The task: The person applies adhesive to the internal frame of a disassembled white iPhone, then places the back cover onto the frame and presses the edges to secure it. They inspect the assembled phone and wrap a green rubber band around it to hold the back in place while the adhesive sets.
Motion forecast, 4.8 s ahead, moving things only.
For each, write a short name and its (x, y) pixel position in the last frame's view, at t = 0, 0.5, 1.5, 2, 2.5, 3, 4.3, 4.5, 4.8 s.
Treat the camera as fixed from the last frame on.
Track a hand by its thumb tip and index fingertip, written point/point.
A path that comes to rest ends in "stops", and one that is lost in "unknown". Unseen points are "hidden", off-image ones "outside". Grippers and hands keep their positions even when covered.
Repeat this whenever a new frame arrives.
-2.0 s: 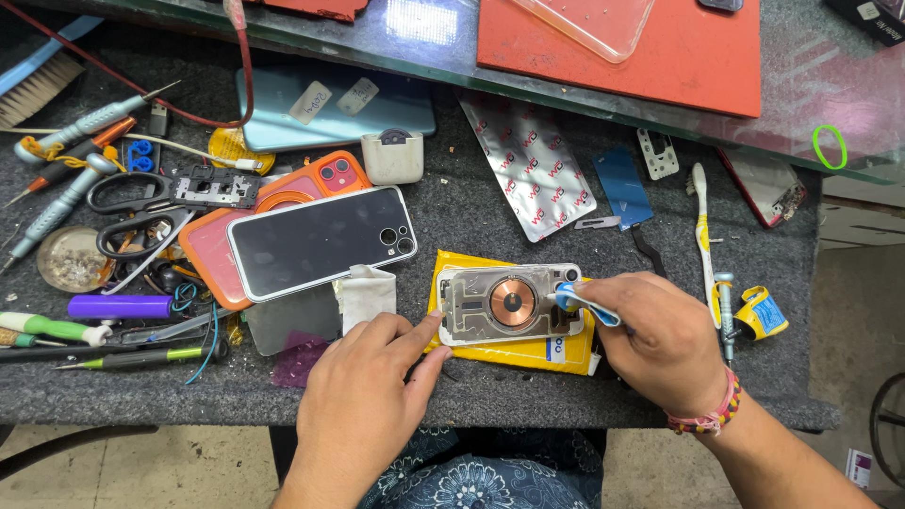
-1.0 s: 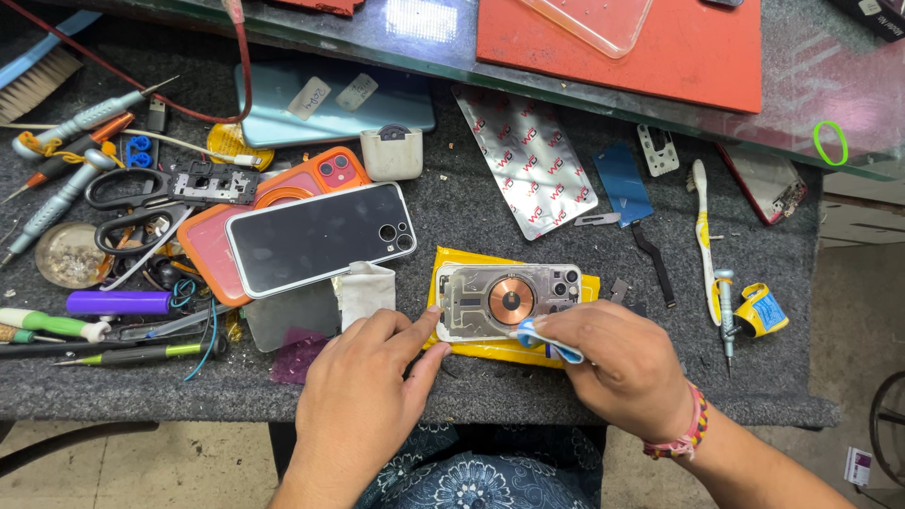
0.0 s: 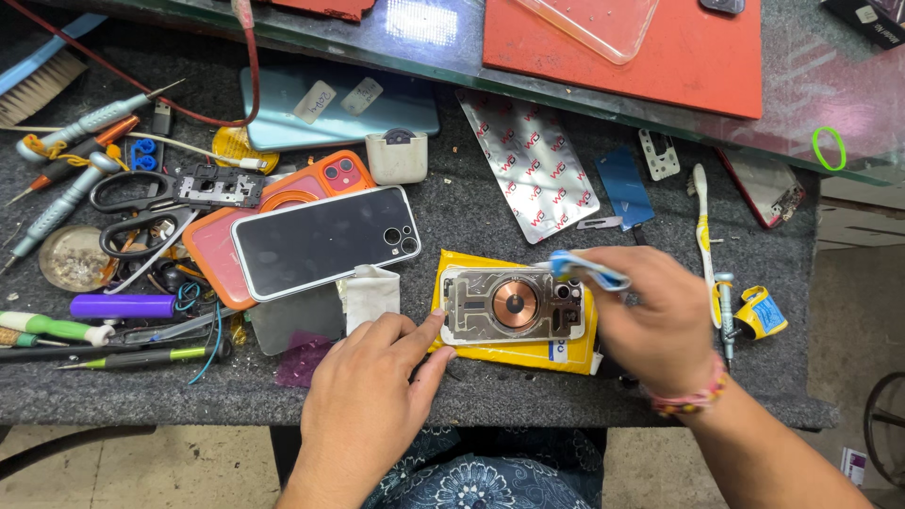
blue and white glue tube: (584, 269) (667, 335) (624, 283) (626, 313) (644, 337) (606, 288) (560, 269) stops
right hand: (593, 275)/(583, 255) (666, 343)/(656, 323) (640, 292)/(624, 271) (648, 325)/(626, 302) (644, 342)/(637, 323) (597, 298)/(595, 278) (590, 284)/(559, 258) (604, 281)/(573, 255) (598, 285)/(566, 259)

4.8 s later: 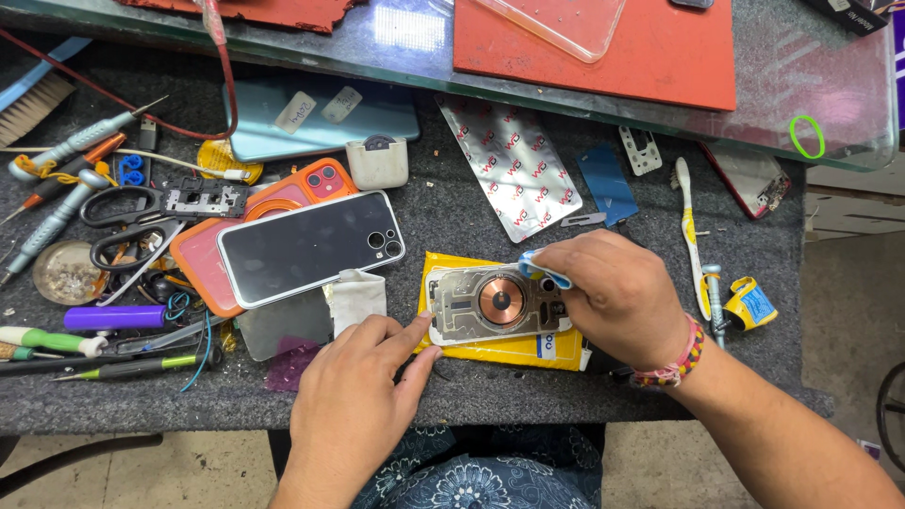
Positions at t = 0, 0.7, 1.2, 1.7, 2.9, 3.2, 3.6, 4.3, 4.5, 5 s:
blue and white glue tube: (542, 267) (561, 273) (574, 263) (583, 264) (697, 313) stops
white iPhone back cover with black inner side: (311, 249) (311, 249) (311, 249) (311, 249) (311, 249) (317, 241) (316, 254) (491, 364) (501, 403) (499, 389)
left hand: (435, 357)/(426, 320) (434, 357)/(427, 317) (436, 357)/(429, 317) (439, 358)/(430, 320) (347, 329)/(338, 295) (321, 300)/(301, 223) (309, 307)/(300, 210) (424, 404)/(475, 397) (466, 449)/(523, 456) (478, 422)/(520, 452)
right hand: (575, 282)/(541, 258) (592, 283)/(561, 260) (605, 273)/(573, 252) (608, 274)/(582, 253) (695, 314)/(714, 285) (714, 303)/(730, 286) (712, 302)/(728, 289) (633, 320)/(533, 337) (635, 361)/(518, 345) (576, 432)/(523, 348)

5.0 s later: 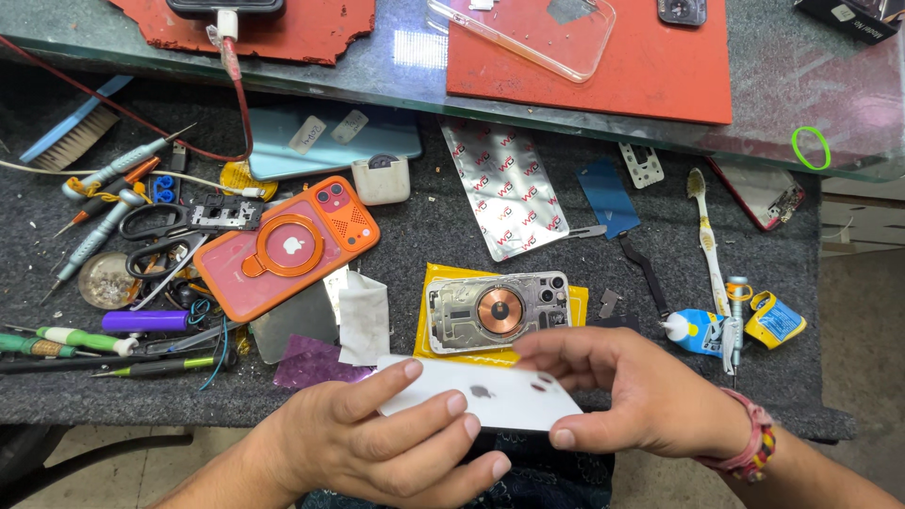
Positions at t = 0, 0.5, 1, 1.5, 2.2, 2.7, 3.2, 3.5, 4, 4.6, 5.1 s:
blue and white glue tube: (699, 332) (699, 332) (699, 332) (699, 332) (683, 336) (663, 354) (782, 342) (687, 332) (630, 337) (585, 322) (578, 320)
white iPhone back cover with black inner side: (478, 394) (491, 353) (495, 332) (418, 289) (326, 275) (336, 273) stops
left hand: (456, 425)/(489, 455) (448, 434)/(453, 316) (447, 392)/(461, 301) (379, 351)/(366, 269) (301, 342)/(271, 270) (405, 344)/(410, 308) (526, 320)/(523, 295) stops
right hand: (557, 440)/(515, 357) (540, 405)/(554, 283) (535, 382)/(557, 274) (626, 327)/(646, 279) (687, 339)/(720, 292) (677, 373)/(695, 320) (789, 355)/(785, 339) (682, 343)/(686, 333) (620, 347)/(626, 327) (579, 338)/(584, 310) (572, 342)/(578, 306)

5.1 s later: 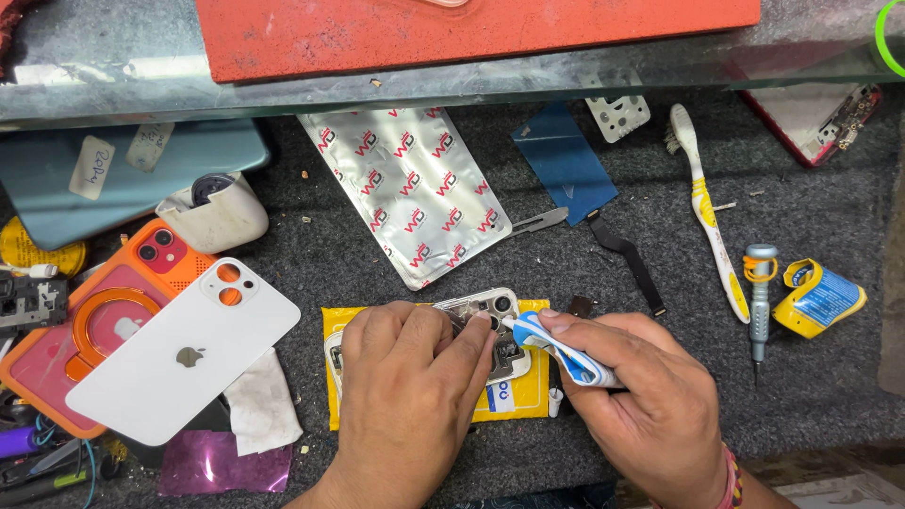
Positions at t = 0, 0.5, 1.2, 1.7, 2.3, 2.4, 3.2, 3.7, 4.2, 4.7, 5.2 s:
blue and white glue tube: (560, 348) (561, 352) (671, 329) (687, 321) (671, 324) (665, 324) (614, 335) (666, 321) (817, 303) (811, 324) (733, 340)
left hand: (492, 351)/(483, 318) (494, 353)/(483, 319) (493, 351)/(485, 316) (495, 354)/(486, 317) (498, 357)/(483, 318) (495, 358)/(483, 318) (490, 365)/(483, 316) (479, 361)/(482, 312) (219, 438)/(207, 437) (282, 483)/(279, 446) (266, 483)/(261, 474)
right hand: (558, 364)/(561, 321) (559, 364)/(559, 325) (657, 331)/(674, 306) (672, 324)/(686, 298) (657, 325)/(670, 297) (652, 326)/(665, 299) (605, 344)/(610, 309) (654, 323)/(677, 281) (804, 280)/(861, 223) (797, 305)/(867, 251) (751, 330)/(790, 281)

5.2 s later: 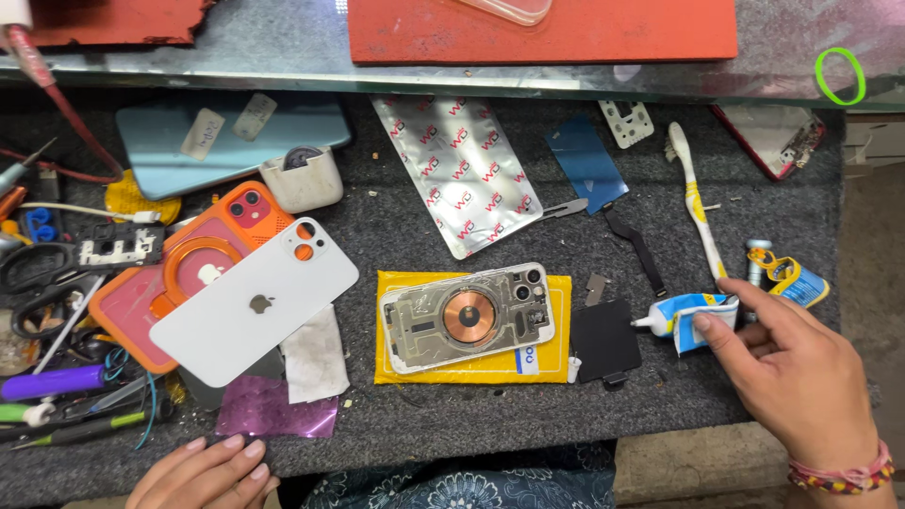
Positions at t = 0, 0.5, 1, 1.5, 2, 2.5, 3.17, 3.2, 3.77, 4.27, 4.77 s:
blue and white glue tube: (690, 318) (688, 297) stops
white iPhone back cover with black inner side: (257, 303) (256, 300) (259, 299) (259, 328) (460, 325) (472, 318) stops
left hand: (267, 479)/(266, 466) (280, 377)/(248, 321) (283, 354)/(252, 284) (280, 384)/(247, 314) (454, 383)/(463, 327) (467, 376)/(472, 324) stops
right hand: (704, 327)/(731, 289) (757, 318)/(771, 299) (752, 306)/(765, 296) (748, 313)/(759, 300) (739, 325)/(751, 311) (605, 374)/(611, 347) (559, 393)/(554, 341) (558, 392)/(553, 340) (558, 390)/(549, 342) (559, 384)/(548, 340) (601, 328)/(603, 306)

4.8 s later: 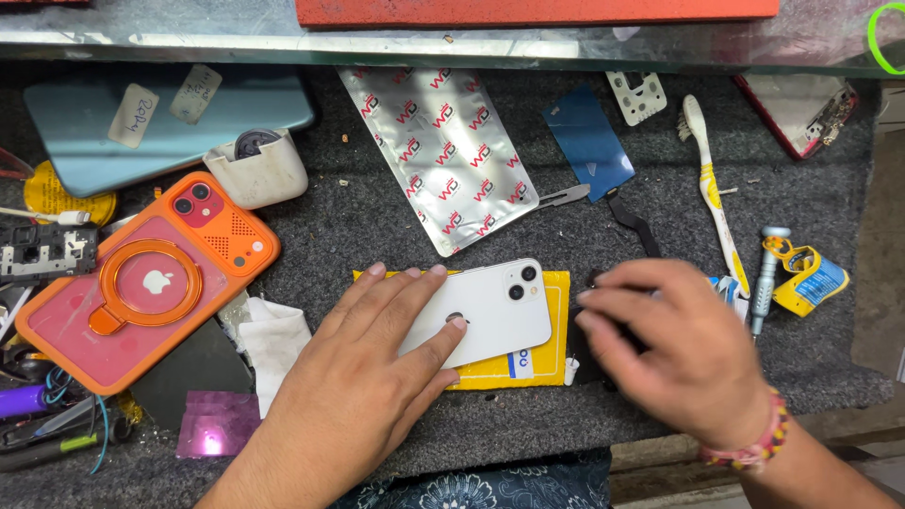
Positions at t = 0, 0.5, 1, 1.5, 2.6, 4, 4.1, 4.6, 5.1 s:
metal scalpel blade: (563, 195) (563, 195) (563, 195) (554, 217) (563, 220) (546, 289) (545, 290) (539, 291) (537, 292)
right hand: (595, 323)/(599, 300) (743, 250)/(762, 239) (611, 281)/(614, 254) (584, 228)/(572, 196) (572, 238)/(573, 217) (559, 297)/(559, 284) (560, 297)/(560, 284) (558, 299)/(557, 288) (554, 301)/(556, 292)

